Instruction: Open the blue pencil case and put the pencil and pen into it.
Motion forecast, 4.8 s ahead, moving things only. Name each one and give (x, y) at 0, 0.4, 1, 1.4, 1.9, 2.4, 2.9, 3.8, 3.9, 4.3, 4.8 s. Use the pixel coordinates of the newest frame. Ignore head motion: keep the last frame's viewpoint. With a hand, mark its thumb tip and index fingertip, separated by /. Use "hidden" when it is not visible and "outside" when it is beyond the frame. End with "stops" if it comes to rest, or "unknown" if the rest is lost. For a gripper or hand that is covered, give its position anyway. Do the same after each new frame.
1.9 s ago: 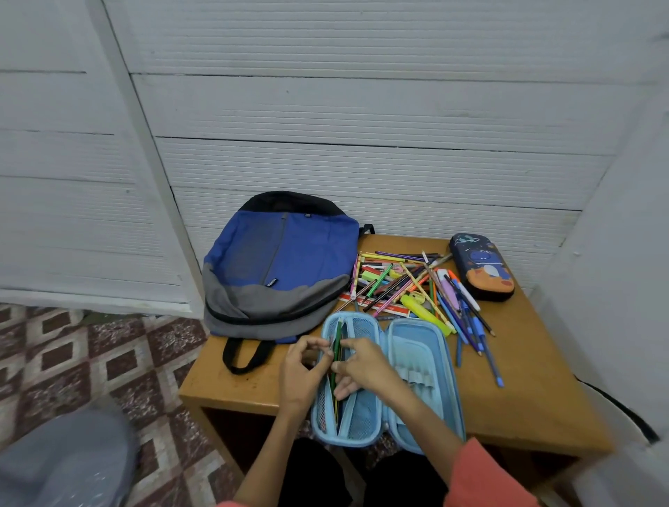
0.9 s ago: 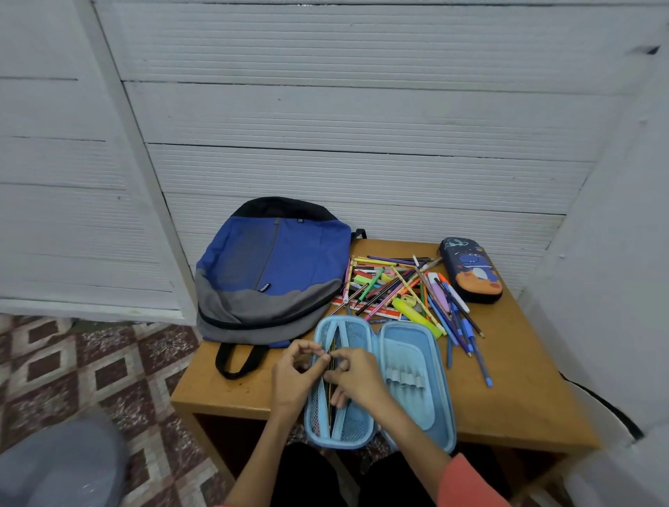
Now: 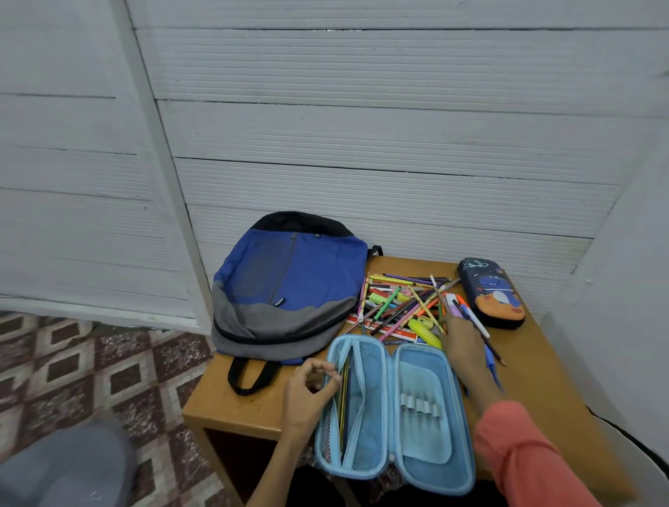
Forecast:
yellow patterned pencil: (425, 308) (438, 280) (352, 388) (348, 397) (351, 399) (351, 398) (350, 401) (352, 413) (353, 412) (371, 414) (376, 412)
right hand: (447, 331)/(446, 328) (425, 310)/(432, 294) (352, 399)/(350, 361) (350, 406)/(347, 403) (342, 414)/(341, 398) (357, 367)/(351, 348) (352, 385)/(348, 350) (345, 406)/(353, 389) (348, 403)/(352, 387) (360, 397)/(356, 388) (370, 393)/(365, 396)

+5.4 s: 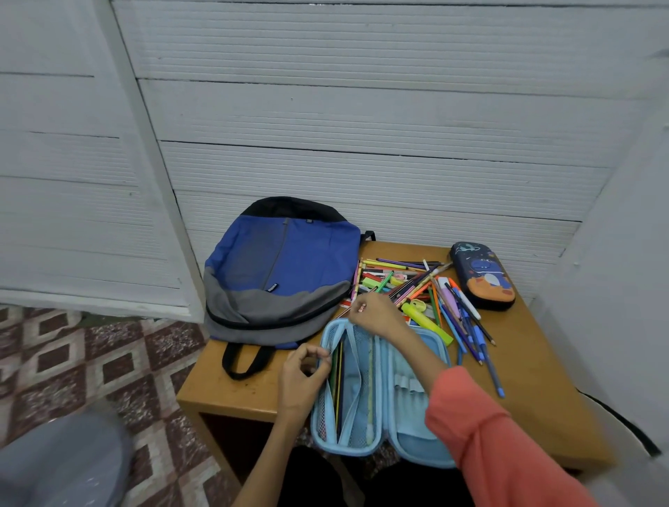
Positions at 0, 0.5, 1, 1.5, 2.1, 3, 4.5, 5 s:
yellow patterned pencil: (356, 281) (356, 285) (353, 303) (356, 283) (375, 275) (344, 374) (349, 387) (359, 397)
right hand: (350, 314)/(350, 318) (352, 302)/(356, 305) (350, 345)/(347, 329) (349, 300)/(345, 297) (357, 297)/(380, 275) (340, 394)/(351, 403) (354, 360)/(348, 353) (360, 370)/(352, 365)

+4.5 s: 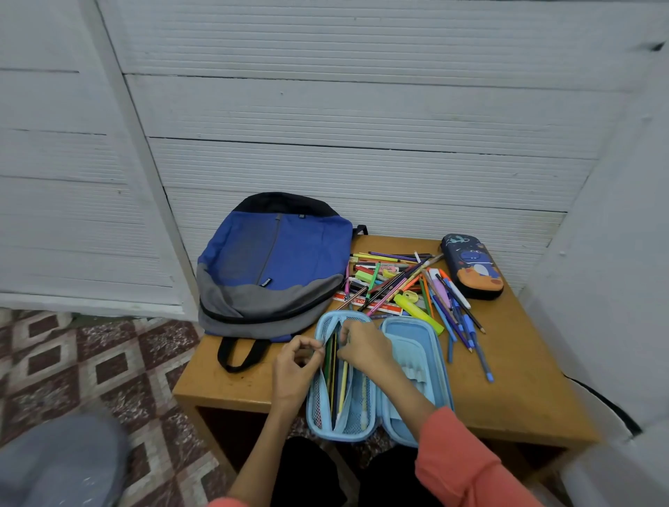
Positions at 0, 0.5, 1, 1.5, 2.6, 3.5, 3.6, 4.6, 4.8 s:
yellow patterned pencil: (344, 376) (354, 386) stops
yellow patterned pencil: (392, 293) (392, 293) (392, 293) (392, 293) (389, 263) (344, 345) (342, 348) (353, 390) (353, 392)
right hand: (348, 350)/(342, 344) (354, 360)/(346, 355) (354, 373)/(345, 364) (346, 343)/(342, 339) (395, 254)/(391, 248) (340, 303)/(340, 303) (337, 306)/(338, 307) (345, 344)/(346, 311) (347, 353)/(344, 318)

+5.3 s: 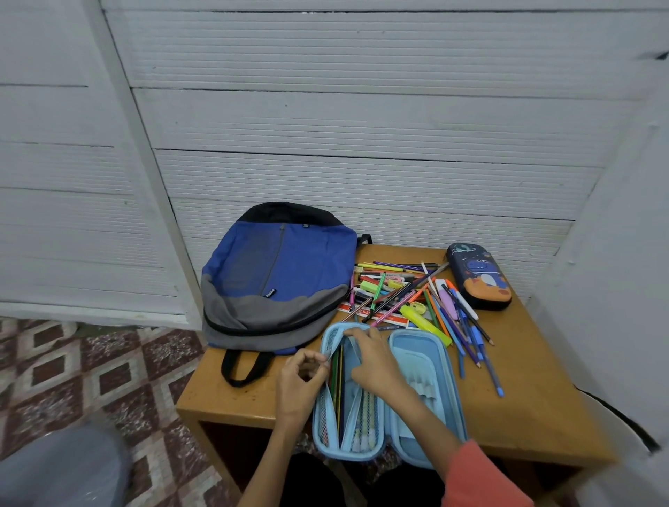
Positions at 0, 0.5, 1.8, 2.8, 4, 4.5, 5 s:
light blue pencil: (453, 332) (453, 332) (455, 336) (366, 311) (345, 388) stops
right hand: (358, 367)/(345, 331) (354, 340)/(352, 324) (405, 310)/(397, 309) (363, 320)/(371, 308) (348, 369)/(344, 373) (390, 331)/(383, 330) (472, 350)/(468, 343)

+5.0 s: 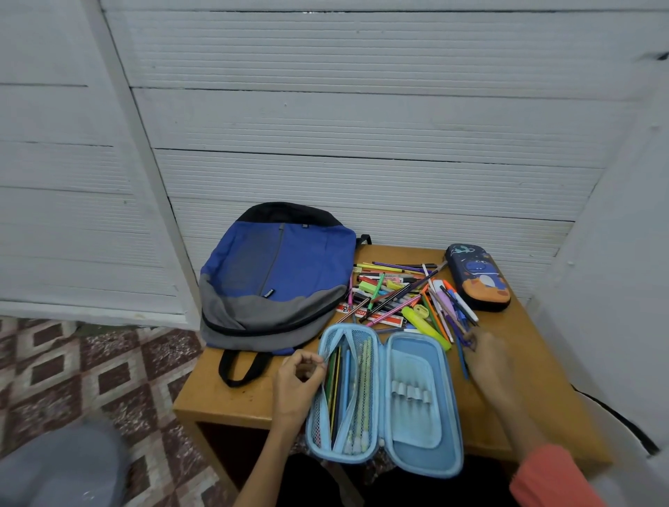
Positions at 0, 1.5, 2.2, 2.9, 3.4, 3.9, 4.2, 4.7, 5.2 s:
dark blue pencil: (460, 332) (342, 395) stops
blue pencil: (462, 358) (462, 358) (462, 331) (358, 350) (346, 392) stops
mauve pencil: hidden (458, 332) (458, 332) (458, 332) (458, 332) (458, 332) (458, 332) (464, 327) (368, 328)
right hand: (471, 351)/(466, 344) (356, 350)/(356, 341) (464, 344)/(468, 350) (362, 322)/(370, 306) (334, 367)/(342, 351) (340, 373)/(338, 353) (404, 317)/(401, 314) (464, 326)/(467, 334) (379, 293)/(381, 289)

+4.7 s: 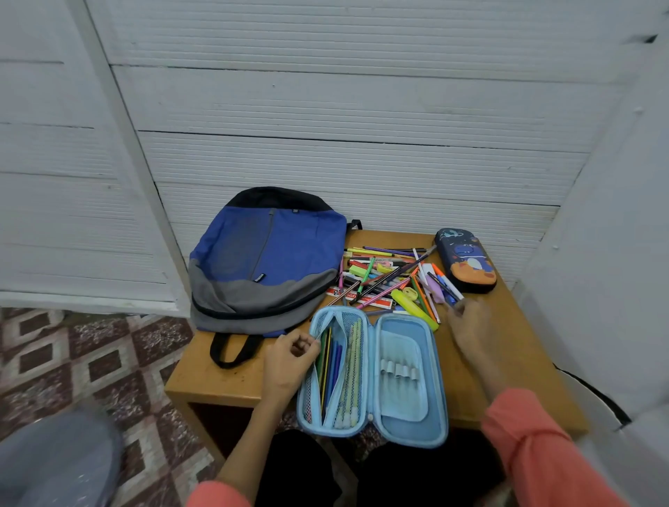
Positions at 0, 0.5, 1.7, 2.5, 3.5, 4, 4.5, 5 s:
mauve pencil: (451, 307) (356, 308) (336, 361) stops
lilac pencil: hidden hidden (425, 290) (427, 288) (336, 372) stops
black and silver pencil: (469, 312) (469, 312) (469, 312) (469, 312) (469, 312) (469, 312) (456, 302) (448, 300)
right hand: (451, 307)/(454, 315) (368, 274)/(370, 271) (345, 319)/(345, 312) (417, 302)/(436, 304) (325, 342)/(333, 330) (326, 351)/(326, 338) (439, 308)/(436, 308) (445, 302)/(446, 300)

